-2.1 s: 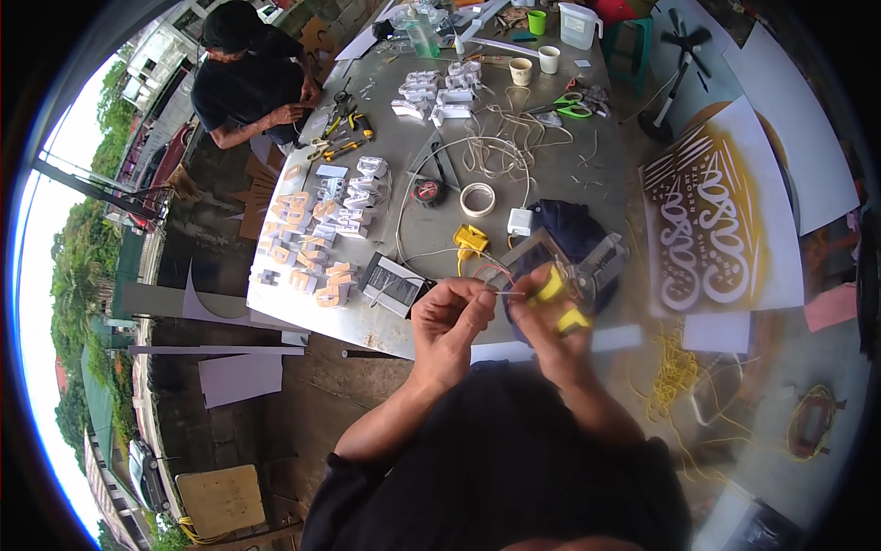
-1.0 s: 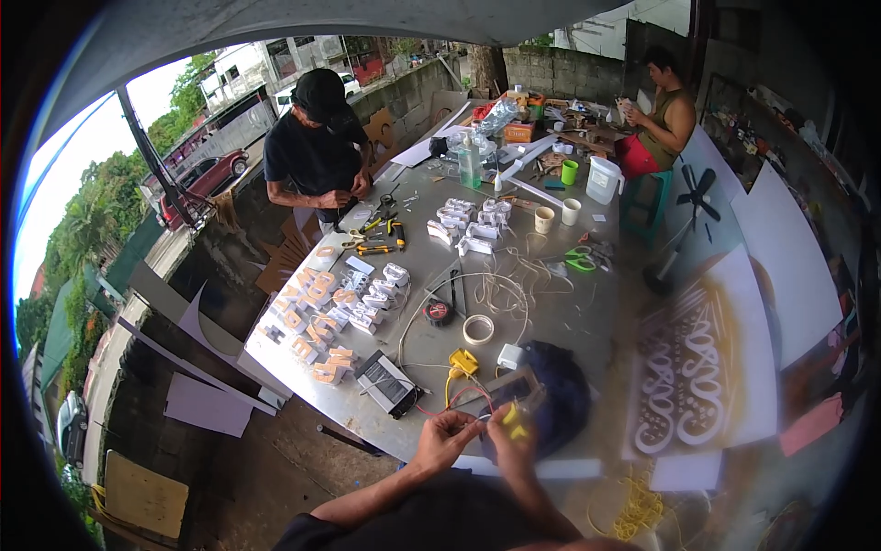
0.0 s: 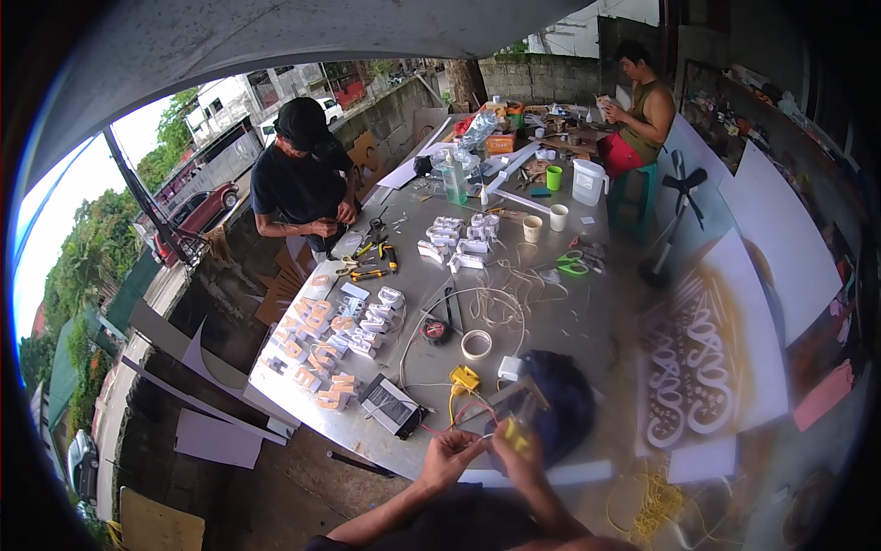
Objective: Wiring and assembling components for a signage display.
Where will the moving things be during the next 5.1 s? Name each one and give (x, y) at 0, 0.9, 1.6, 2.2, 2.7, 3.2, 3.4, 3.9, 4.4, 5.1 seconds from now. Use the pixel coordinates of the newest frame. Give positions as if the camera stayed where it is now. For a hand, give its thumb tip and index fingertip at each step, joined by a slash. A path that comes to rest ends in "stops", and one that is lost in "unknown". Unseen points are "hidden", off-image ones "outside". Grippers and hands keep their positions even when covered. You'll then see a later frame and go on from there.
yellow-handled pliers: (516, 428) (507, 429) (506, 433) (519, 430) (510, 427) (500, 430) (494, 429) (489, 442) (460, 461) (416, 491)
short white wire: (486, 437) (482, 438) (482, 439) (494, 437) (485, 437) (477, 439) (469, 436) (464, 452) (435, 472) (396, 499)
left hand: (486, 442)/(484, 444) (483, 443)/(481, 446) (482, 445)/(480, 448) (492, 445)/(491, 448) (483, 443)/(482, 446) (474, 444)/(475, 446) (466, 441)/(467, 444) (461, 458)/(460, 457) (434, 477)/(435, 477) (395, 504)/(399, 503)
right hand: (494, 440)/(499, 431) (492, 437)/(496, 434) (491, 440)/(493, 435) (500, 439)/(502, 430) (497, 432)/(500, 432) (486, 433)/(490, 429) (479, 432)/(483, 426) (471, 449)/(476, 443) (444, 469)/(446, 465) (399, 499)/(404, 492)

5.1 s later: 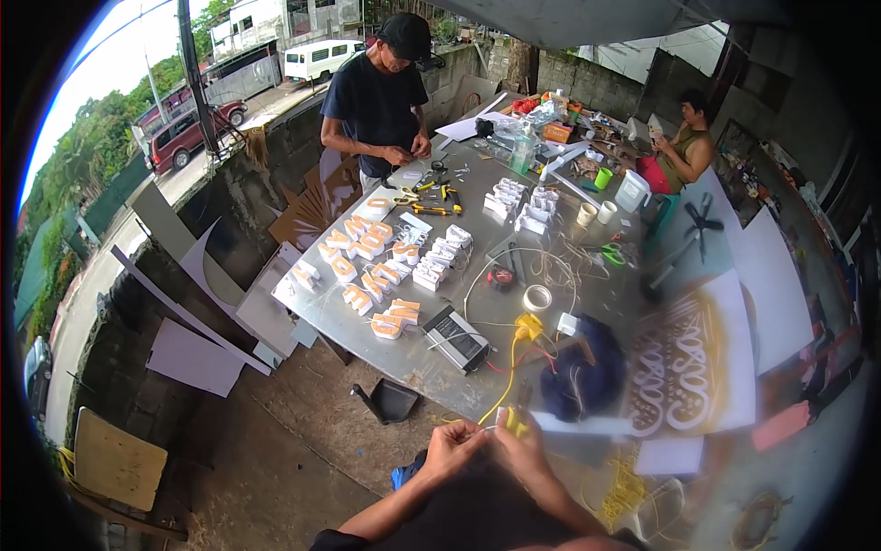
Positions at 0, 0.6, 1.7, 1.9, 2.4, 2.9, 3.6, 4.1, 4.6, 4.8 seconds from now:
yellow-handled pliers: (516, 419) (523, 408) (577, 369) (581, 367) (582, 375) (574, 378) (585, 369) (566, 382) (571, 380) (572, 378)
short white wire: (489, 428) (494, 416) (552, 375) (557, 371) (563, 377) (552, 379) (551, 365) (539, 369) stops
left hand: (488, 434)/(485, 435) (491, 424)/(489, 425) (549, 380)/(543, 382) (557, 375)/(550, 380) (561, 382)/(557, 386) (549, 383)/(545, 387) (550, 373)/(546, 378) (537, 376)/(535, 381) stops
right hand: (496, 428)/(502, 420) (505, 416)/(510, 408) (563, 373)/(564, 366) (567, 371)/(569, 364) (566, 382)/(572, 373) (560, 384)/(563, 378) (570, 377)/(571, 366) (555, 388)/(552, 382) (561, 388)/(559, 385) (562, 388)/(560, 382)

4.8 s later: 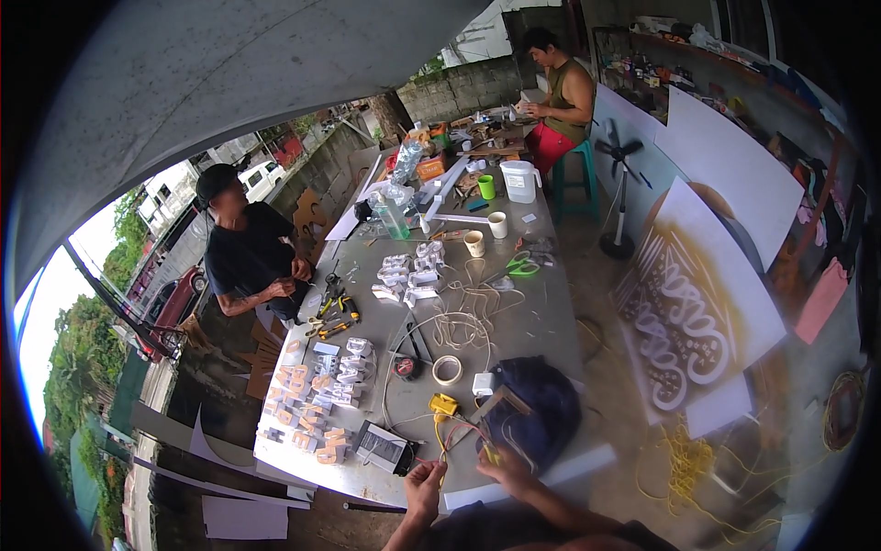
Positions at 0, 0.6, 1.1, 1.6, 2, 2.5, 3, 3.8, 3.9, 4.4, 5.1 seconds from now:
yellow-handled pliers: (490, 450) (502, 462) (471, 492) (431, 527) (447, 508) (476, 476) (484, 478) (473, 465) (474, 464) (485, 461) (485, 491)
short white wire: (445, 457) (435, 463) (429, 460) (428, 458) (415, 457) (409, 468) (433, 466) stops
left hand: (443, 463)/(444, 469) (434, 469)/(437, 474) (429, 465)/(429, 471) (425, 459)/(427, 465) (409, 457)/(412, 463) (410, 472)/(413, 478) (433, 472)/(438, 476) (434, 468)/(438, 471) (435, 469)/(439, 472) (439, 469)/(444, 471) (432, 469)/(436, 471)
right hand: (477, 467)/(479, 459) (538, 486)/(490, 447) unknown

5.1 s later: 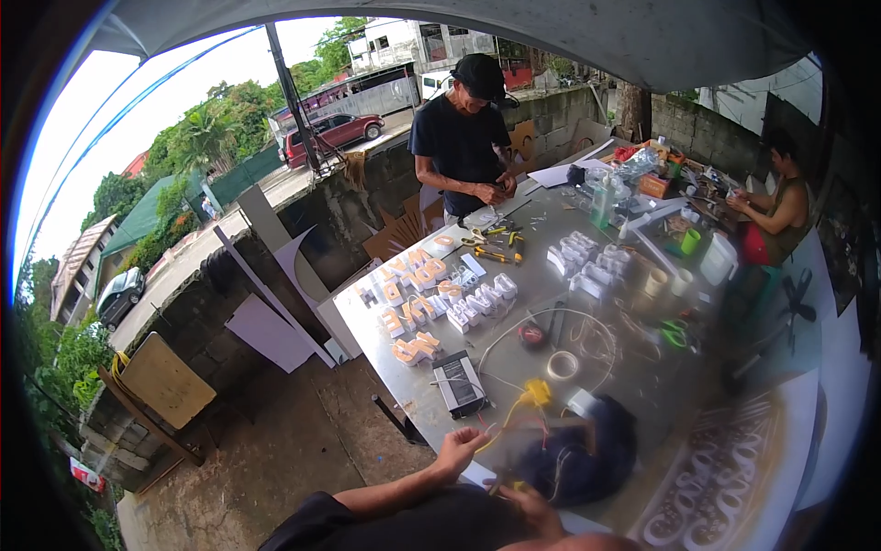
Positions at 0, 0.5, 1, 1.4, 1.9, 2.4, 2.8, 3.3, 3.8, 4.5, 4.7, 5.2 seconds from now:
yellow-handled pliers: (507, 486) (503, 471) (530, 468) (538, 475) (553, 468) (553, 469) (548, 469) (547, 470) (548, 469) (547, 466) (549, 463) (554, 464)
short white wire: (490, 431) (479, 429) (499, 430) (514, 429) (527, 452) (526, 456) (523, 459) stops
left hand: (488, 435)/(487, 439) (477, 434)/(476, 439) (496, 433)/(494, 439) (513, 433)/(509, 440) (520, 454)/(516, 458) (520, 459)/(520, 462) stops
right hand: (502, 485)/(491, 475) (494, 477)/(486, 470) (517, 467)/(512, 476) (521, 473)/(522, 476) (530, 462)/(539, 461) (531, 466)/(538, 463) (528, 467)/(529, 467) (527, 465)/(530, 464) stops

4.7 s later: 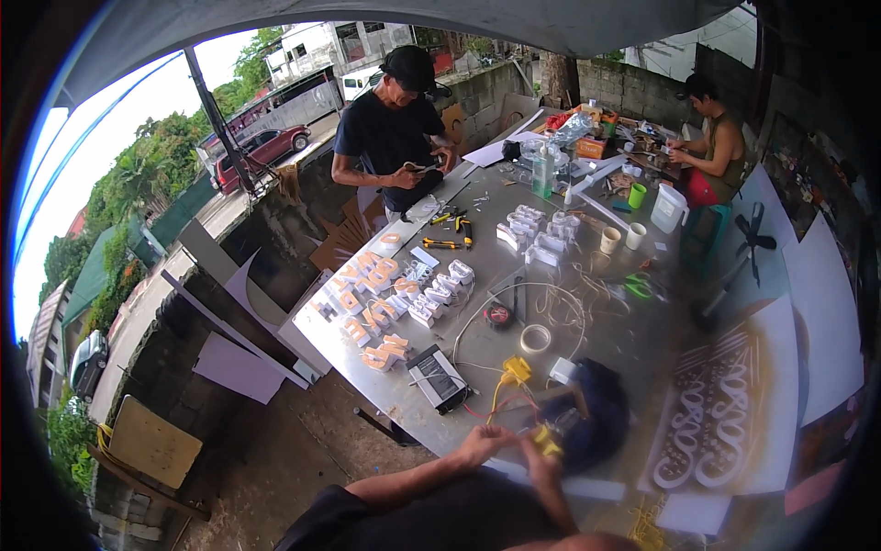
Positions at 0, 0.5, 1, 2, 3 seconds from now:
left hand: (516, 438)/(516, 441) (514, 441)/(516, 444) (514, 444)/(508, 447) (500, 446)/(497, 449) (502, 451)/(503, 452)

